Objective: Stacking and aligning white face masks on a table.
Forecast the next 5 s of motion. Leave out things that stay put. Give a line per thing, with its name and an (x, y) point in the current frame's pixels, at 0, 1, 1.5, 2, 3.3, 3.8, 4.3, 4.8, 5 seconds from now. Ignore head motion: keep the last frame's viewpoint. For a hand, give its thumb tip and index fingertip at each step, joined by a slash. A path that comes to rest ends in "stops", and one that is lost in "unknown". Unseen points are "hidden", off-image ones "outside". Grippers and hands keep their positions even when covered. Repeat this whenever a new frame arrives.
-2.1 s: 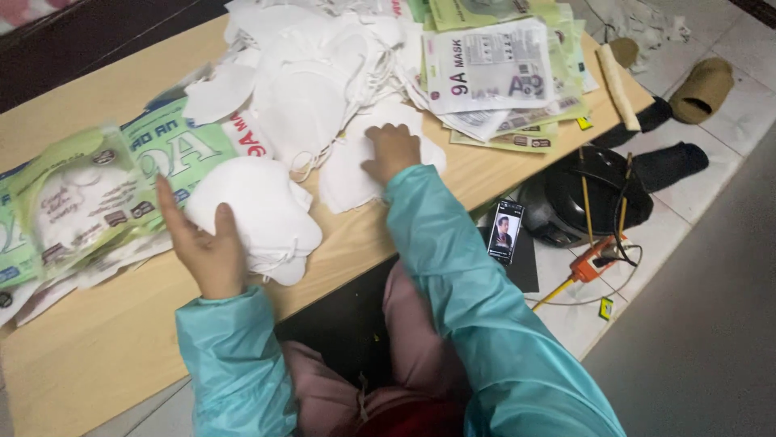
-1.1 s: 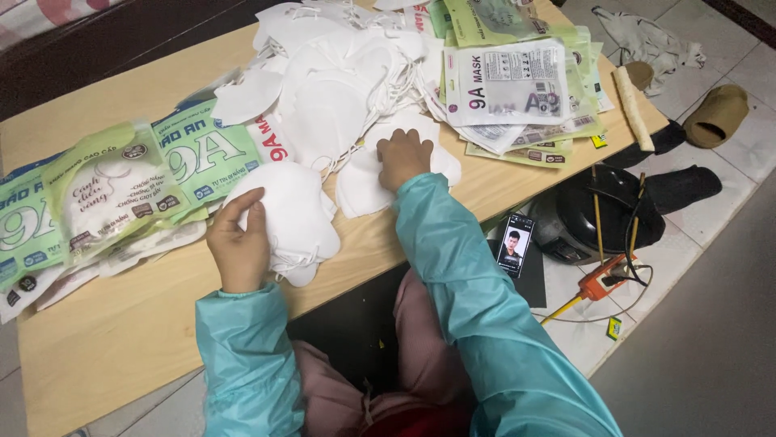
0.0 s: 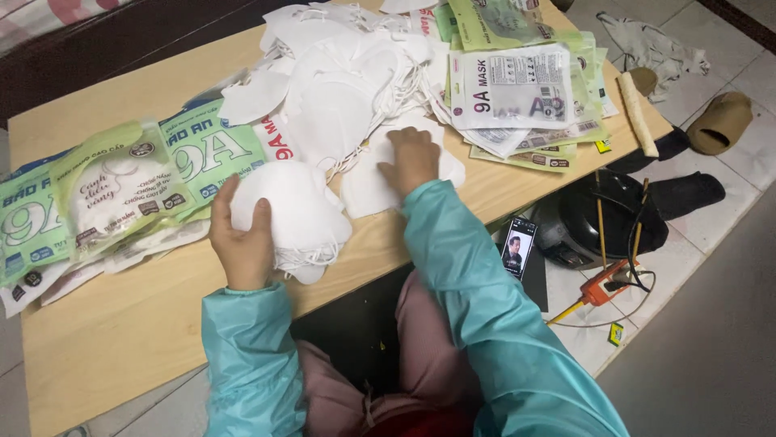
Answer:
stack of white face masks: (291, 216) (298, 213) (300, 212) (300, 209) (294, 210) (287, 232) (288, 220) (299, 220) (299, 220)
left hand: (263, 204)/(233, 178) (207, 199)/(255, 182) (260, 200)/(247, 187) (258, 199)/(242, 185) (261, 196)/(252, 188) (246, 208)/(228, 194) (234, 196)/(238, 241) (254, 191)/(285, 209) (255, 191)/(289, 199)
right hand: (382, 166)/(388, 136) (325, 193)/(330, 184) (385, 173)/(388, 156) (389, 163)/(387, 150) (315, 184)/(319, 179) (308, 180)/(305, 142) (308, 229)/(315, 214) (312, 235)/(306, 192) (312, 239)/(302, 186)

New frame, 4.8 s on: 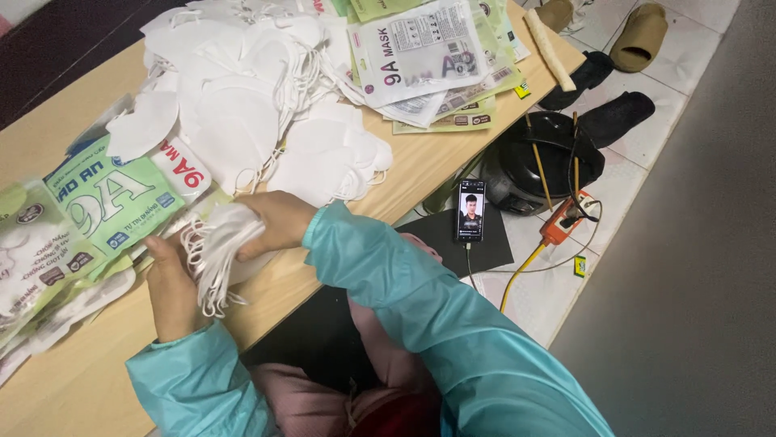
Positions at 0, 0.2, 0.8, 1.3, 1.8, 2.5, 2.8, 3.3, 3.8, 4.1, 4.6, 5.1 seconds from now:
stack of white face masks: (221, 249) (220, 250) (222, 242) (222, 247) (215, 244) (209, 247) (221, 249) (201, 231) (168, 249) (227, 268) (230, 237) (201, 245)
left hand: (148, 237)/(202, 241) (145, 237)/(201, 231) (137, 236)/(169, 217) (140, 233)/(178, 209) (123, 249)/(149, 223) (120, 243)/(155, 223) (155, 231)/(186, 213) (109, 243)/(181, 217) (156, 257)/(134, 235) (210, 269)/(203, 237) (187, 224)/(196, 230) (125, 232)/(168, 225)
right hand: (241, 260)/(225, 216) (244, 264)/(219, 210) (229, 265)/(219, 219) (227, 268)/(215, 223) (219, 257)/(213, 229) (219, 256)/(200, 216) (229, 267)/(199, 208) (213, 245)/(194, 220) (254, 226)/(201, 190) (221, 251)/(213, 222) (224, 229)/(225, 200) (232, 206)/(217, 208)

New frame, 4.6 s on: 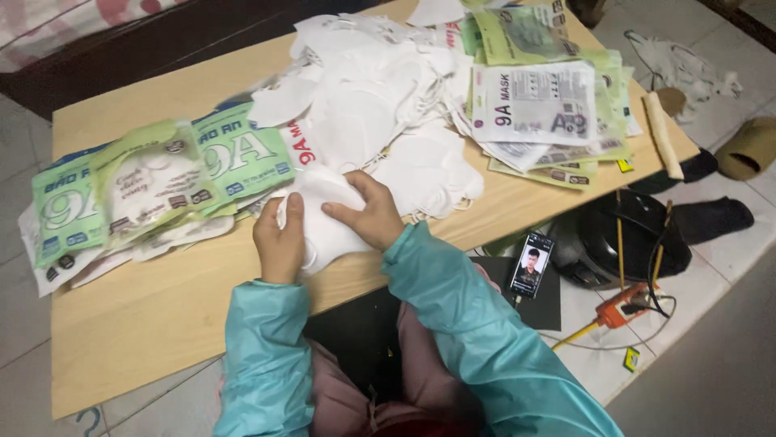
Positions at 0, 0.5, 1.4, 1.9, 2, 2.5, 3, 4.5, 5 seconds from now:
stack of white face masks: (325, 216) (307, 215) (302, 211) (302, 210) (304, 209) (307, 209) (307, 210) stops
left hand: (295, 194)/(298, 202) (261, 185)/(289, 190) (262, 185)/(289, 188) (255, 184)/(284, 187) (254, 182)/(283, 187) (256, 184)/(284, 188) (255, 184)/(284, 191) (263, 186)/(289, 190) (263, 183)/(287, 188)
right hand: (324, 208)/(333, 184) (342, 190)/(326, 188) (330, 225)/(320, 186) (328, 208)/(329, 157) (334, 198)/(326, 176) (332, 200)/(331, 158) (334, 207)/(330, 164) (337, 201)/(330, 195) (340, 193)/(327, 185)

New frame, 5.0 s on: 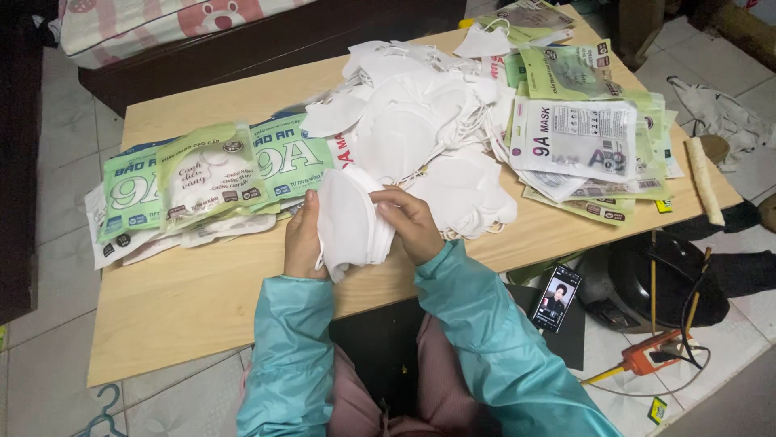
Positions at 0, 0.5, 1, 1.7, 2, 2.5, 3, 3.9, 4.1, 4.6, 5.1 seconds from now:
stack of white face masks: (353, 220) (354, 220) (354, 220) (354, 220) (354, 220) (355, 219) (355, 216) (323, 224) (322, 193) (336, 217) (346, 222)
left hand: (313, 188)/(333, 195) (313, 189)/(334, 195) (312, 189)/(333, 193) (314, 186)/(334, 194) (314, 186)/(335, 194) (315, 188)/(335, 194) (316, 185)/(331, 194) (337, 216)/(313, 192) (308, 210)/(294, 186) (364, 252)/(335, 226) (360, 233)/(338, 228)
right hand: (381, 204)/(369, 196) (375, 211)/(374, 179) (379, 207)/(371, 191) (378, 206)/(371, 194) (375, 210)/(374, 181) (380, 211)/(371, 204) (382, 201)/(376, 175) (357, 233)/(361, 220) (361, 213)/(365, 194) (353, 241)/(358, 206) (367, 235)/(365, 206)

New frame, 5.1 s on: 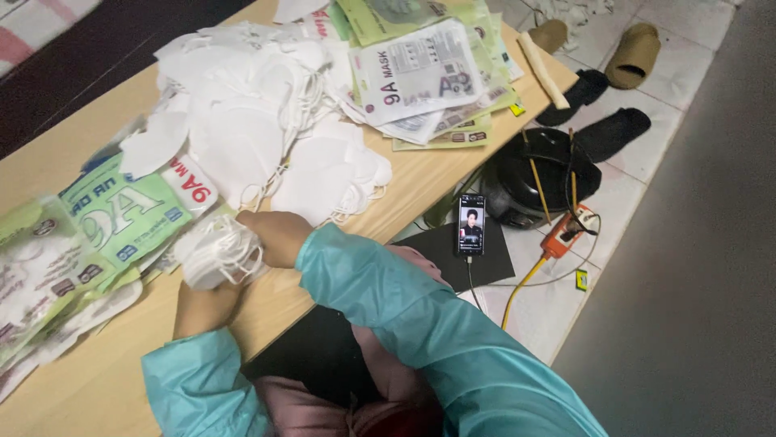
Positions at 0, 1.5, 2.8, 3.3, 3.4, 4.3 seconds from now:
stack of white face masks: (218, 251) (45, 286) (123, 263) (275, 229) (290, 221) (278, 230)
white 9A MASK plastic pouch: (416, 73) (327, 150) (264, 277) (226, 289) (235, 288) (233, 298)
left hand: (233, 259)/(210, 262) (104, 273)/(109, 277) (182, 273)/(146, 254) (295, 288)/(284, 275) (280, 268)/(267, 257) (325, 257)/(299, 243)
right hand: (252, 253)/(236, 224) (298, 157)/(290, 158) (258, 339)/(247, 318) (297, 231)/(304, 228) (310, 221)/(316, 215) (298, 227)/(305, 219)

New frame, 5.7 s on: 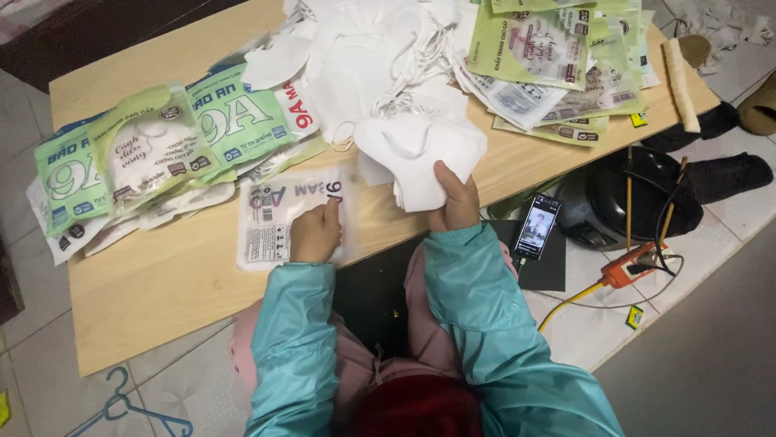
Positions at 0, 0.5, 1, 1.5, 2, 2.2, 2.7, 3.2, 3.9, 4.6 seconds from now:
stack of white face masks: (418, 155) (397, 164) (340, 204) (338, 201) (355, 202) (351, 204) (360, 205) (358, 209) (357, 212) (332, 207)
white 9A MASK plastic pouch: (291, 220) (297, 219) (281, 222) (281, 223) (282, 220) (277, 222) (262, 232) (264, 233) (269, 233) (290, 227)
left hand: (336, 200)/(340, 225) (354, 218)/(334, 211) (353, 217)/(338, 211) (347, 215)/(334, 209) (342, 217)/(330, 213) (329, 214)/(318, 211) (304, 213)/(301, 215) (316, 214)/(311, 214) (318, 212)/(314, 213) (339, 213)/(339, 219)
right hand: (433, 158)/(443, 141) (419, 163)/(425, 150) (361, 199)/(372, 186) (358, 200)/(370, 169) (337, 217)/(323, 194) (333, 220)/(319, 199) (333, 237)/(316, 215) (366, 205)/(364, 192) (369, 207)/(382, 178) (354, 203)/(360, 183)

